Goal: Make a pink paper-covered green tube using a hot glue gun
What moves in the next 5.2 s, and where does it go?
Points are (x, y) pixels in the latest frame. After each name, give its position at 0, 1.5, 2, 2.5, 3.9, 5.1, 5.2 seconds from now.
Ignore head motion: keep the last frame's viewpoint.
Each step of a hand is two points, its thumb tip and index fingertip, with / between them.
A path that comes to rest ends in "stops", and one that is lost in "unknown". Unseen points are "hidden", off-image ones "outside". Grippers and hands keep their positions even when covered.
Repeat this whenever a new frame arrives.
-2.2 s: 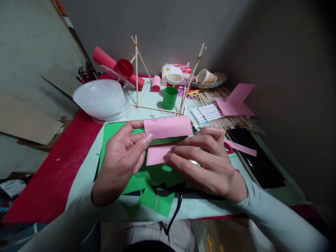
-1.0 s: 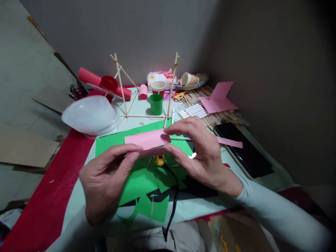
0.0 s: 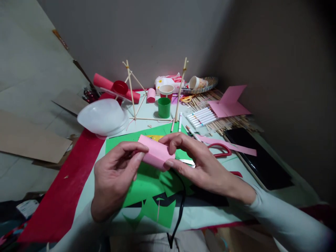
pink paper with marker drawings: (156, 153) (147, 153) (141, 148) (144, 143) (152, 132) (152, 141) (158, 139)
green paper tube: hidden (151, 140) (150, 135) (155, 129) hidden (171, 129) (175, 128)
left hand: (141, 153)/(146, 152) (152, 151)/(139, 123) (153, 146)/(150, 131) (146, 144)/(141, 126) (143, 149)/(138, 146) (149, 153)/(142, 129) (153, 158)/(144, 127)
right hand: (165, 160)/(174, 158) (156, 158)/(163, 154) (153, 154)/(151, 150) (161, 142)/(157, 148) (169, 129)/(166, 143) (173, 138)/(168, 146) (175, 139)/(169, 147)

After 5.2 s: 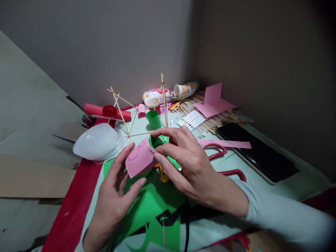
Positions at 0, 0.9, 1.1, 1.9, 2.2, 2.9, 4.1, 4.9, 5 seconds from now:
pink paper with marker drawings: (141, 157) (138, 162) (139, 164) (124, 176) (121, 175) (118, 175) (113, 167) (115, 157) (113, 150)
green paper tube: (156, 143) (135, 167) (135, 169) (117, 177) (114, 175) (108, 177) (125, 177) stops
left hand: (145, 176)/(131, 147) (145, 181)/(149, 177) (147, 182)/(151, 182) (119, 184)/(121, 188) (119, 182)/(123, 181) (119, 183)/(124, 182) (117, 175)/(101, 151) (109, 163)/(110, 161) (108, 161)/(109, 161)
right hand: (157, 154)/(155, 162) (140, 180)/(147, 174) (146, 187)/(151, 185) (128, 162)/(129, 165) (125, 168)/(125, 168) (126, 177)/(115, 171) (126, 178)/(129, 183) (128, 157)/(125, 158) (128, 152)/(126, 153)

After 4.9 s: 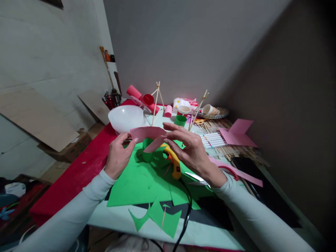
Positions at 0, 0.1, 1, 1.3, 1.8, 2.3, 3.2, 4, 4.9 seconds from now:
pink paper with marker drawings: (149, 136) (151, 130) (159, 137) (159, 138) (159, 135) (158, 135) (157, 132) (151, 136) (153, 146)
left hand: (138, 138)/(137, 138) (139, 137)/(137, 137) (147, 137)/(153, 121) (144, 141)/(154, 128) (152, 133)/(149, 128) (155, 139)/(150, 127) (152, 140)/(140, 117) (144, 155)/(142, 124) unknown
right hand: (166, 140)/(162, 140) (169, 137)/(166, 136) (172, 136)/(174, 143) (174, 135)/(174, 143) (171, 136)/(176, 145) (168, 138)/(171, 144) (173, 139)/(171, 142) (159, 138)/(163, 146) (161, 151)/(163, 158)

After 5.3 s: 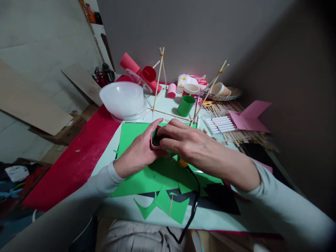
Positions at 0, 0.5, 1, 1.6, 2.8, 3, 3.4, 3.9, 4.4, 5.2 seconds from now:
pink paper with marker drawings: (155, 139) (158, 140) (176, 117) (176, 116) (176, 129) (174, 133) (168, 134) (167, 139) (161, 154) (156, 156)
green paper tube: (157, 138) (160, 137) (175, 123) (167, 125) (166, 131) (165, 135) (158, 133) (167, 133) (166, 145) (160, 139)
left hand: (171, 154)/(166, 119) (170, 150)/(167, 131) (169, 141)/(158, 116) (156, 134)/(139, 110) unknown
right hand: (167, 147)/(165, 152) (169, 146)/(165, 150) (185, 123)/(180, 130) (195, 114)/(183, 123) (193, 127)/(187, 138) (189, 130)/(184, 142) (188, 133)/(182, 143) (180, 148)/(188, 119) (180, 157)/(163, 135) (182, 137)/(171, 126)

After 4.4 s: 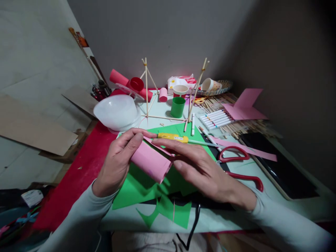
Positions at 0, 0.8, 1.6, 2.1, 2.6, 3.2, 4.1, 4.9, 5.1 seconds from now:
pink paper with marker drawings: (152, 160) (148, 163) (190, 135) (128, 124) (124, 130) (122, 141) (124, 208) (138, 188) (142, 183)
green paper tube: (156, 150) (153, 145) (144, 138) (143, 133) (141, 128) stops
yellow hot glue gun: (173, 139) (173, 139) (173, 139) (174, 141) (175, 142) (171, 140) (195, 127) (202, 126) (205, 126)
left hand: (145, 131)/(151, 136) (148, 137)/(148, 132) (150, 139)/(144, 127) (140, 151)/(140, 150) (117, 121)/(122, 114) (116, 119)/(119, 112) (150, 135)/(148, 134) (178, 157)/(170, 190) (163, 135)/(165, 167)
right hand: (169, 161)/(150, 142) (172, 140)/(161, 131) (208, 111)/(198, 115) (121, 136)/(119, 106) (176, 141)/(188, 145) (179, 152)/(186, 148) (184, 139)/(185, 146) (189, 138)/(185, 155) (186, 137)/(187, 156)

